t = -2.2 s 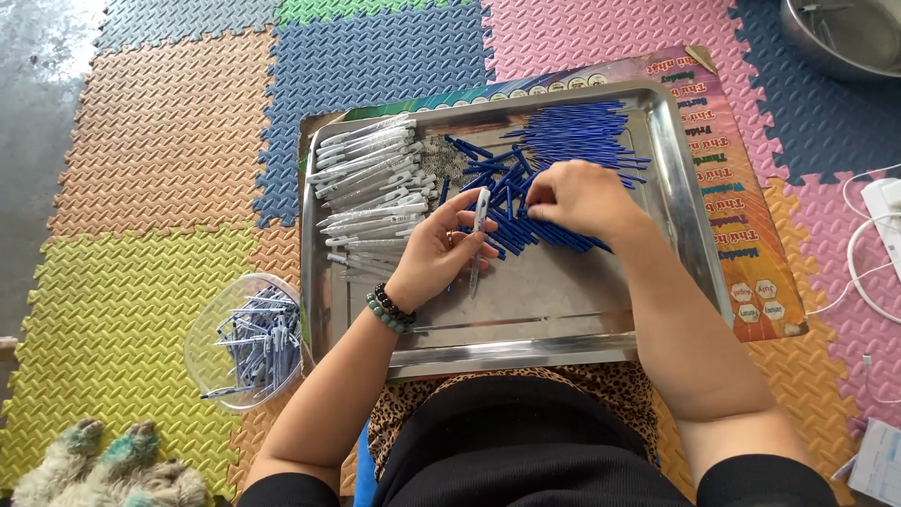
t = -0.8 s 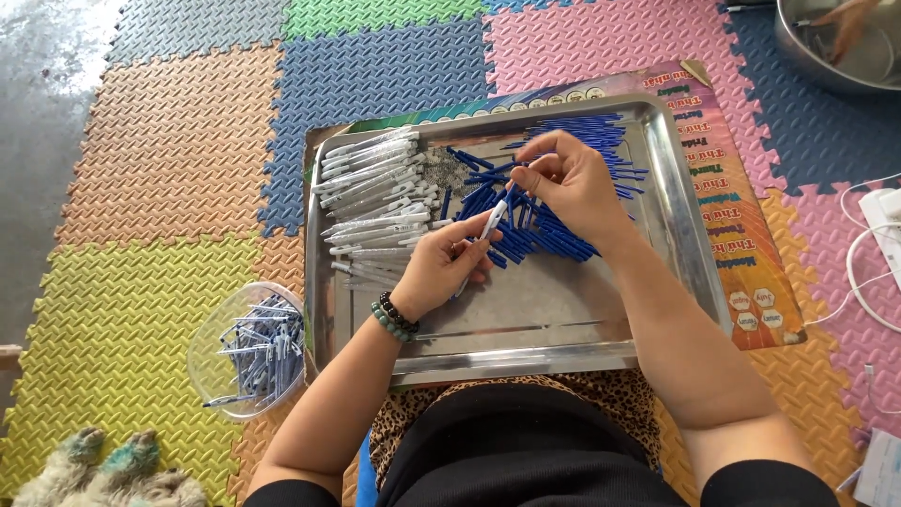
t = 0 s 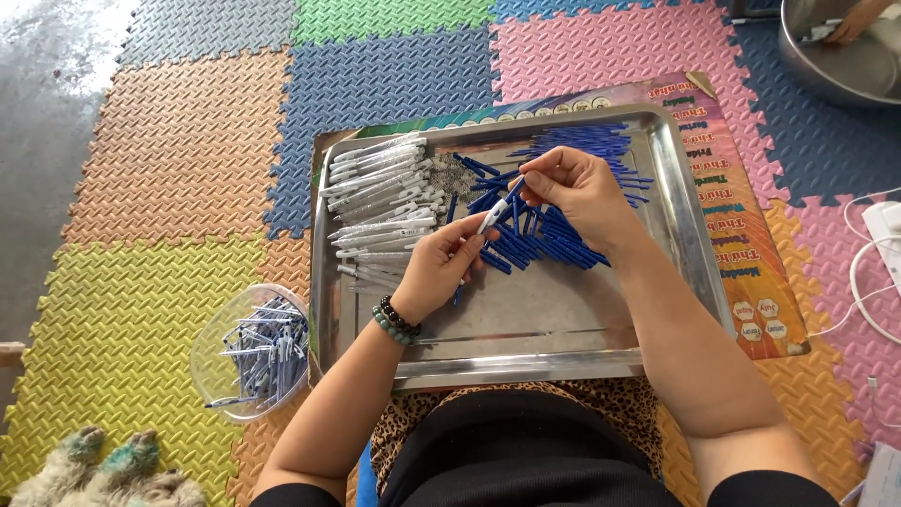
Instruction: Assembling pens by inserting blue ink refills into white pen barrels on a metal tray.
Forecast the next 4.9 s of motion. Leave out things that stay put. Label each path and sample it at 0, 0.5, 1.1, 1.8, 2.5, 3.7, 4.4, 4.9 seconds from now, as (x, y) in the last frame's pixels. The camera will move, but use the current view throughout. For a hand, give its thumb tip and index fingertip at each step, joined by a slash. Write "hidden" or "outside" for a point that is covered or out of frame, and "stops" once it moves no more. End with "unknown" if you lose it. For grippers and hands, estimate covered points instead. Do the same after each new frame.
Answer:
left hand: (475, 239)/(486, 210) (474, 241)/(484, 213) (469, 239)/(477, 221) (469, 238)/(475, 220) (470, 241)/(479, 220) (227, 298)/(215, 264) (325, 335)/(327, 317) (352, 336)/(357, 331)
right hand: (528, 176)/(526, 171) (525, 179)/(518, 173) (524, 175)/(522, 176) (525, 174)/(524, 190) (528, 168)/(532, 200) (459, 171)/(454, 180) (493, 158)/(494, 164) (531, 165)/(530, 170)

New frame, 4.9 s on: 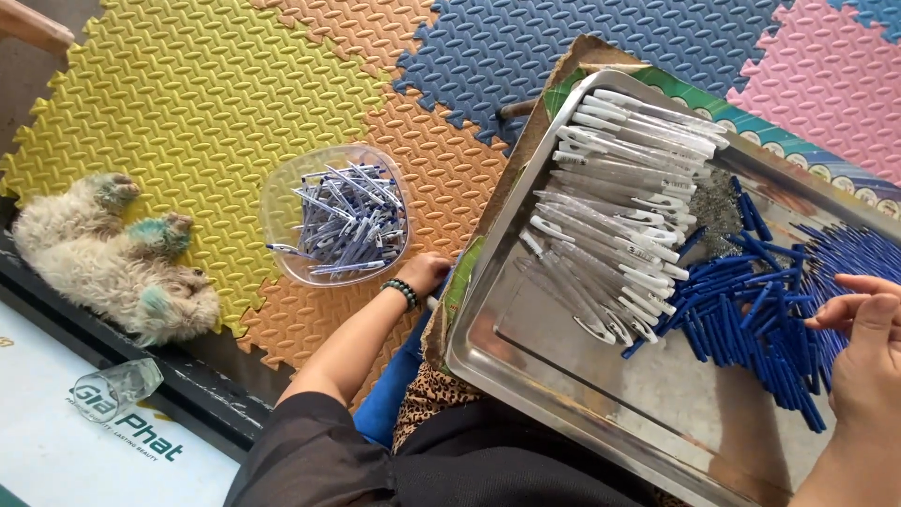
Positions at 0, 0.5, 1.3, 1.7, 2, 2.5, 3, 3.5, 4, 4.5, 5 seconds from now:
white pen barrel: hidden hidden hidden hidden hidden hidden hidden hidden (713, 239) (735, 348) (733, 356)
clear plastic tub of pens: (336, 215) (336, 215) (336, 215) (336, 215) (336, 215) (336, 317) (366, 295) (424, 315) stops
left hand: (446, 271)/(452, 269) (443, 279)/(451, 275) (513, 255)/(523, 230) (486, 265)/(499, 238) (445, 235)/(457, 230) (374, 314)/(376, 320) (369, 264)/(363, 253) (581, 274)/(592, 267) (651, 291)/(684, 254) (723, 361)/(745, 343) (715, 377)/(742, 356)
right hand: (890, 287)/(847, 276) (885, 331)/(843, 315) outside/(861, 325) outside/(871, 317) outside/(876, 326) (784, 318)/(800, 312) (702, 287)/(713, 288) (731, 303)/(758, 300) (761, 337)/(771, 337) (894, 334)/outside (849, 345)/(861, 337)

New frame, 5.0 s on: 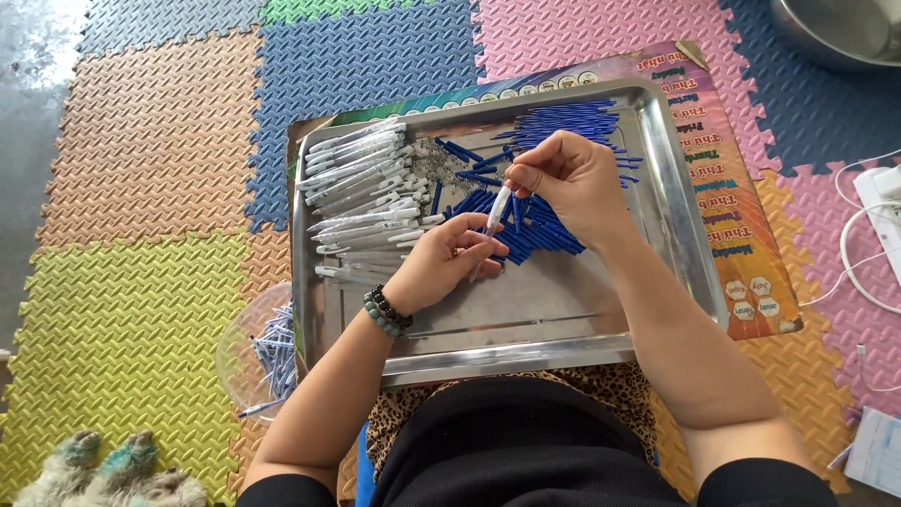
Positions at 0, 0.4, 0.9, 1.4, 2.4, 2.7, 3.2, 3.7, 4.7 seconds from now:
white pen barrel: (490, 230) (483, 228) (468, 234) (479, 241) (485, 238) (472, 235) (478, 247) (485, 250) (461, 246)
thin blue ink refill: hidden hidden hidden (524, 169) hidden hidden hidden hidden (547, 156)
short blue pen plunger: hidden hidden hidden hidden hidden hidden (504, 185) (499, 184) (591, 121)
left hand: (488, 250)/(499, 226) (484, 246)/(492, 213) (469, 232)/(477, 212) (478, 242)/(485, 217) (477, 246)/(489, 224) (470, 234)/(480, 215) (478, 247)/(471, 178) (480, 252)/(472, 182) (462, 222)/(480, 210)
right hand: (515, 174)/(518, 165) (542, 161)/(539, 161) (579, 165)/(579, 166) (526, 168)/(524, 170) (522, 204)/(514, 205) (519, 214)/(511, 212) (509, 202)/(504, 159) (500, 194)/(498, 165) (583, 116)/(605, 87)

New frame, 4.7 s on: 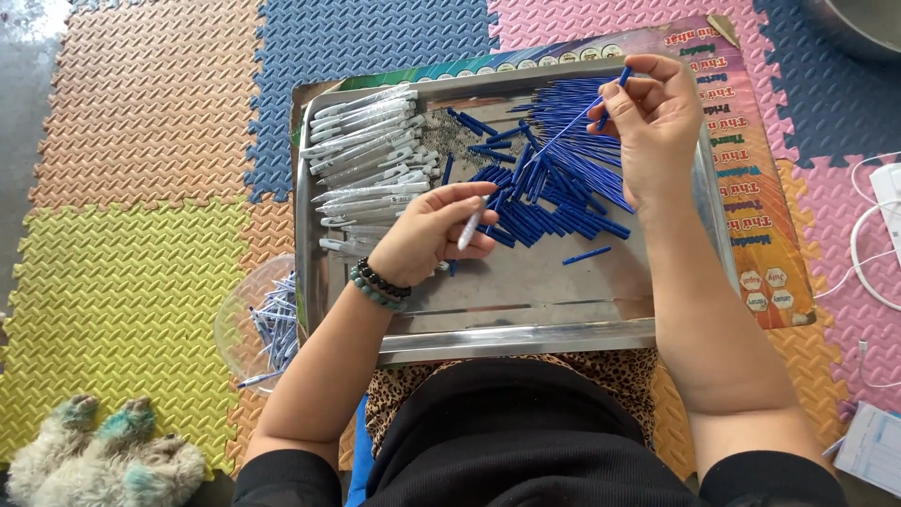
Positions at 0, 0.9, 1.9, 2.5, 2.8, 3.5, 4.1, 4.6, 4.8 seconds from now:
white pen barrel: (472, 225) (494, 235) (495, 231) (496, 237) (499, 236) (491, 225) (489, 223) (486, 223) (481, 219)
thin blue ink refill: (566, 132) (556, 138) (517, 174) hidden hidden hidden hidden hidden hidden
short blue pen plunger: (615, 96) (599, 104) (532, 162) (529, 163) (529, 155) (521, 165) (523, 161) (521, 162) (515, 165)
left hand: (473, 200)/(492, 189) (492, 232)/(507, 193) (494, 231)/(498, 170) (492, 233)/(493, 172) (497, 240)/(503, 188) (492, 228)/(505, 200) (489, 226)/(502, 195) (488, 223)/(500, 193) (484, 220)/(495, 191)
right hand: (607, 91)/(632, 60) (590, 105)/(611, 71) (530, 160)/(529, 129) (528, 160)/(527, 130) (533, 148)/(538, 124) (531, 148)/(532, 139) (538, 147)/(532, 138) (534, 149)/(529, 142) (528, 156)/(519, 155)

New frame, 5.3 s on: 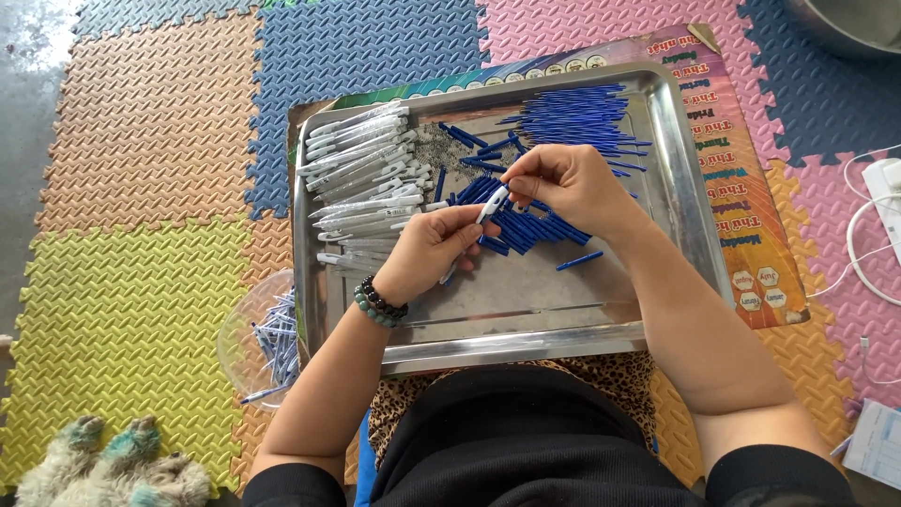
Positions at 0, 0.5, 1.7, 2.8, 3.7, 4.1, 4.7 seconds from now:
white pen barrel: hidden hidden hidden hidden (441, 197) (488, 232) (485, 231)
left hand: (476, 229)/(488, 207) (475, 230)/(486, 208) (480, 237)/(490, 214) (304, 230)/(313, 211) (433, 209)/(442, 190) (482, 234)/(491, 211) (480, 232)/(490, 209)
right hand: (512, 179)/(508, 183) (512, 177)/(505, 188) (508, 168)/(524, 205) (541, 188)/(540, 184) (525, 154)/(530, 133) (508, 180)/(512, 167) (533, 165)/(526, 161)

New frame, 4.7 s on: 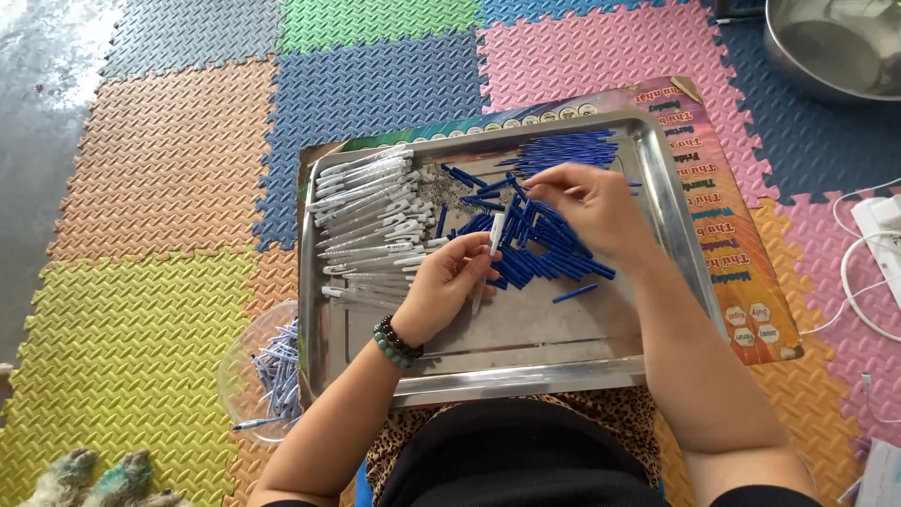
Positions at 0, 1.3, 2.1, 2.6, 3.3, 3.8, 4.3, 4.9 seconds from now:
right hand: (535, 196)/(528, 191) (552, 178)/(544, 180) (523, 210)/(522, 196) (523, 201)/(517, 204) (522, 212)/(521, 211) (524, 201)/(521, 189) (520, 202)/(514, 203) (516, 215)/(510, 216)

